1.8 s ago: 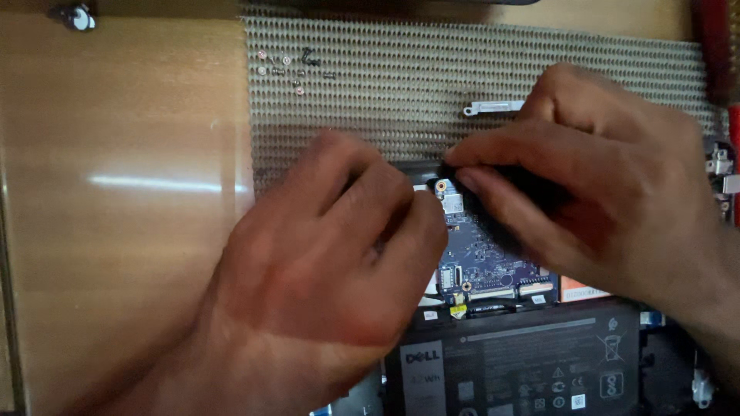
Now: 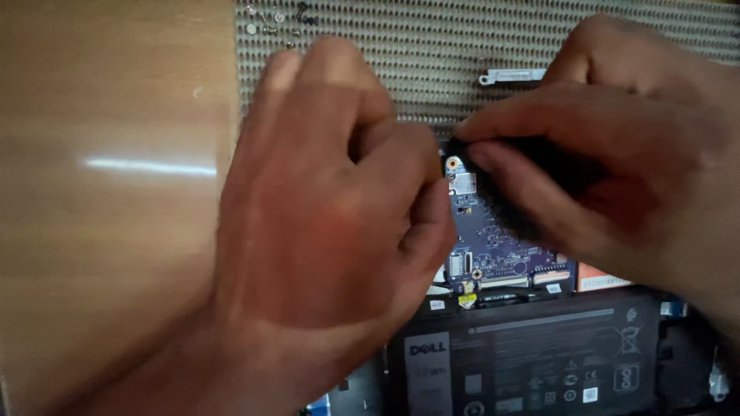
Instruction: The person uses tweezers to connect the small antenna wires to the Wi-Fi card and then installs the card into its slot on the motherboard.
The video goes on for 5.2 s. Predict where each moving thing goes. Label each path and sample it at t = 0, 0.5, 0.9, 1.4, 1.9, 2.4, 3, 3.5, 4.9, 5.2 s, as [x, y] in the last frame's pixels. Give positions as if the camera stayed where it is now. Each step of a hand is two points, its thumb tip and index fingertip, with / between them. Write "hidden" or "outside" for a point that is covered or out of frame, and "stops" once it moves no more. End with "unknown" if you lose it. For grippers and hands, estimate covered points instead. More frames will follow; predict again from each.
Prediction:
thin white antenna wire: [451, 192] [459, 196] [460, 199] [459, 199] [461, 202] [462, 203] hidden hidden [458, 204] [462, 202]
left hand: [411, 158]/[395, 183] [432, 184]/[413, 192] [441, 186]/[413, 196] [437, 180]/[420, 191] [437, 179]/[427, 187] [452, 157]/[441, 179] [446, 149]/[432, 160] [460, 148]/[474, 171] [427, 169]/[438, 171] [447, 172]/[434, 183]

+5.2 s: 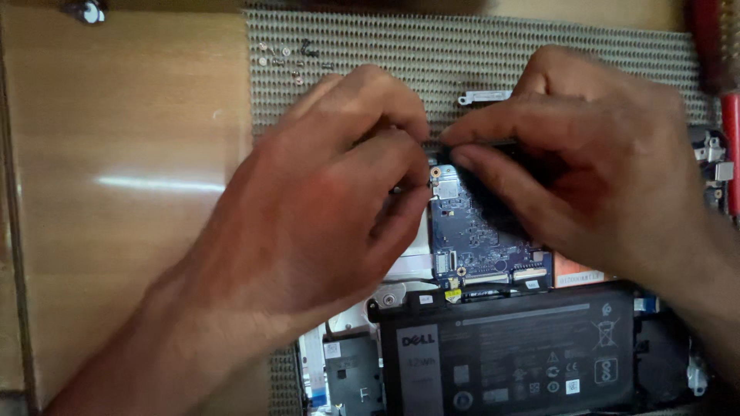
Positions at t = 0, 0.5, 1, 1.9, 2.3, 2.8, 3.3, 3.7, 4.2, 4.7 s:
left hand: [419, 172]/[407, 181] [410, 155]/[457, 135] [404, 176]/[416, 175] [405, 174]/[425, 181] [401, 168]/[418, 197] [420, 155]/[398, 211] [426, 156]/[392, 213] [407, 147]/[394, 209] [399, 175]/[376, 226] [231, 231]/[246, 250]
right hand: [452, 151]/[452, 129] [468, 153]/[458, 135] [476, 161]/[457, 162] [465, 186]/[442, 178] [458, 195]/[476, 196] [459, 178]/[450, 172] [453, 179]/[447, 173] [457, 177]/[447, 171] [451, 165]/[436, 161] [670, 14]/[656, 27]

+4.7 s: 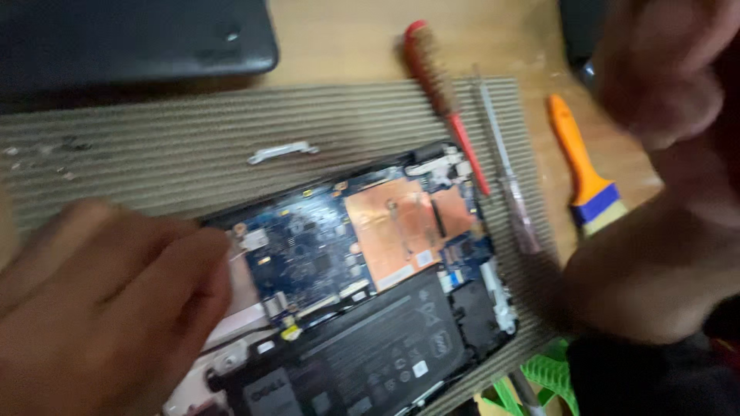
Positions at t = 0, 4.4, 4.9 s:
left hand: [200, 246]/[217, 263] [355, 155]/[348, 210] [352, 160]/[349, 217]

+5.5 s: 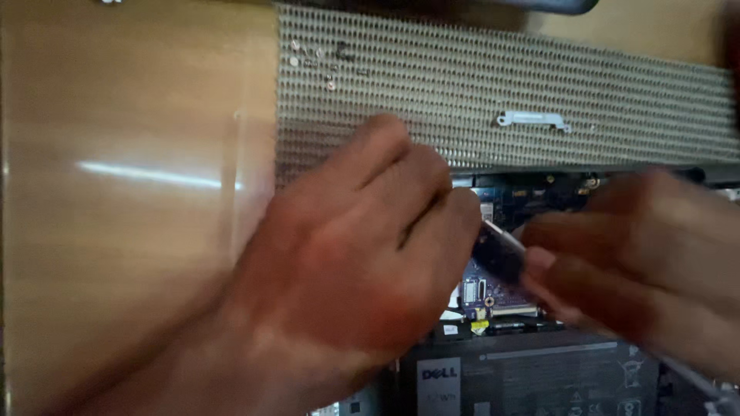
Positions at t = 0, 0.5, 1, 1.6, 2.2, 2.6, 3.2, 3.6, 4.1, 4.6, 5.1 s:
thin metal screwdriver with clear handle: [630, 337] [618, 348] [612, 352] [613, 352] [613, 360] [619, 363] [616, 363] [617, 362] [612, 361] stops
left hand: [443, 159]/[437, 227] [453, 169]/[432, 238] [467, 176]/[442, 238] [430, 155]/[442, 226] [444, 160]/[436, 243] [450, 171]/[438, 249] [450, 188]/[442, 237] [456, 207]/[441, 252] [455, 187]/[444, 250] [454, 187]/[503, 183] [493, 202]/[511, 199]
right hand: [530, 277]/[552, 287] [527, 307]/[526, 269] [515, 305]/[524, 277] [531, 312]/[526, 275] [521, 302]/[526, 278] [519, 284]/[526, 276] [522, 290]/[527, 277] [522, 298]/[528, 276] [521, 297]/[523, 277] stops

